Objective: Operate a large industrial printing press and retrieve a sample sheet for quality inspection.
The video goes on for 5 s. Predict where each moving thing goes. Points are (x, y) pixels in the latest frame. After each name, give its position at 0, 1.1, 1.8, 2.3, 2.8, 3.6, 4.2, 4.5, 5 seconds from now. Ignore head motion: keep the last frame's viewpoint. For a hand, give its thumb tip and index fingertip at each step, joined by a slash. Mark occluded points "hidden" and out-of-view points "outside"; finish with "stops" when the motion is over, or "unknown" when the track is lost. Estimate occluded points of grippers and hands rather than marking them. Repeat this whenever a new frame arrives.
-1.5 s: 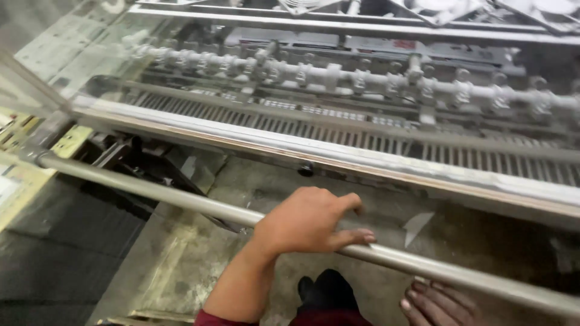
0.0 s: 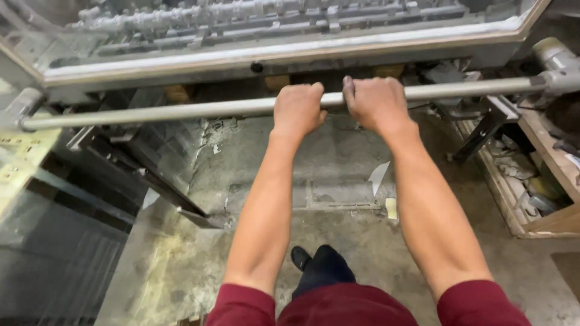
left hand: (323, 113)/(314, 103) (309, 110)/(293, 105) (314, 114)/(314, 108) (317, 106)/(316, 98) (318, 122)/(317, 117) (319, 123)/(316, 119) (314, 116)/(315, 111) (317, 129)/(314, 119) (199, 138)/(193, 125)
right hand: (346, 81)/(359, 102) (313, 112)/(300, 79) (335, 106)/(339, 100) (334, 107)/(338, 97) (336, 117)/(341, 113) (335, 123)/(339, 116) (330, 118)/(334, 106) (330, 125)/(336, 116) (357, 132)/(361, 113)

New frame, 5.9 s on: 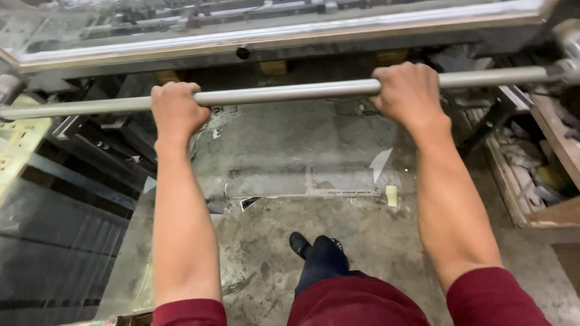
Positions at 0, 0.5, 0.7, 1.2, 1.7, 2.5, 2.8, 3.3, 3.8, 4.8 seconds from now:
left hand: (201, 104)/(200, 92) (197, 111)/(190, 102) unknown
right hand: (372, 99)/(380, 84) (380, 109)/(386, 98) (379, 111)/(385, 99) (351, 114)/(362, 106) (353, 119)/(361, 116) (356, 119)/(363, 113) (388, 107)/(391, 87) (403, 111)/(411, 104) (412, 121)/(417, 111) (411, 125)/(409, 101)

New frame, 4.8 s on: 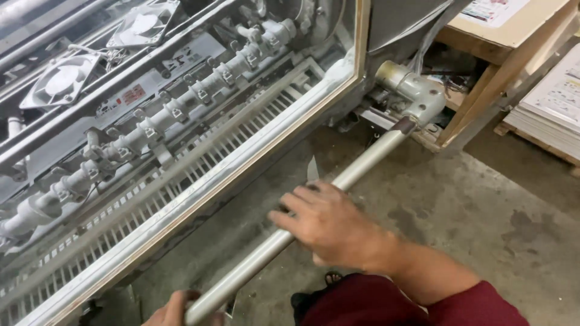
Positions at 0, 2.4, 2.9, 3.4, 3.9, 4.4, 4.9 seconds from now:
left hand: (231, 297)/(208, 279) outside outside (174, 319)/(161, 320) outside (149, 321)/outside (144, 322)/outside

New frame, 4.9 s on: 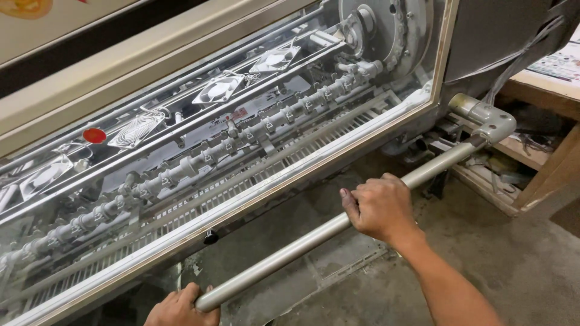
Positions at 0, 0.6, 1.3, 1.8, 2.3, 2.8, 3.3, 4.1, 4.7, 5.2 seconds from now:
left hand: (208, 290)/(196, 301) (208, 290)/(195, 299) (237, 306)/(220, 293) (300, 272)/(285, 258) (302, 274)/(284, 255) stops

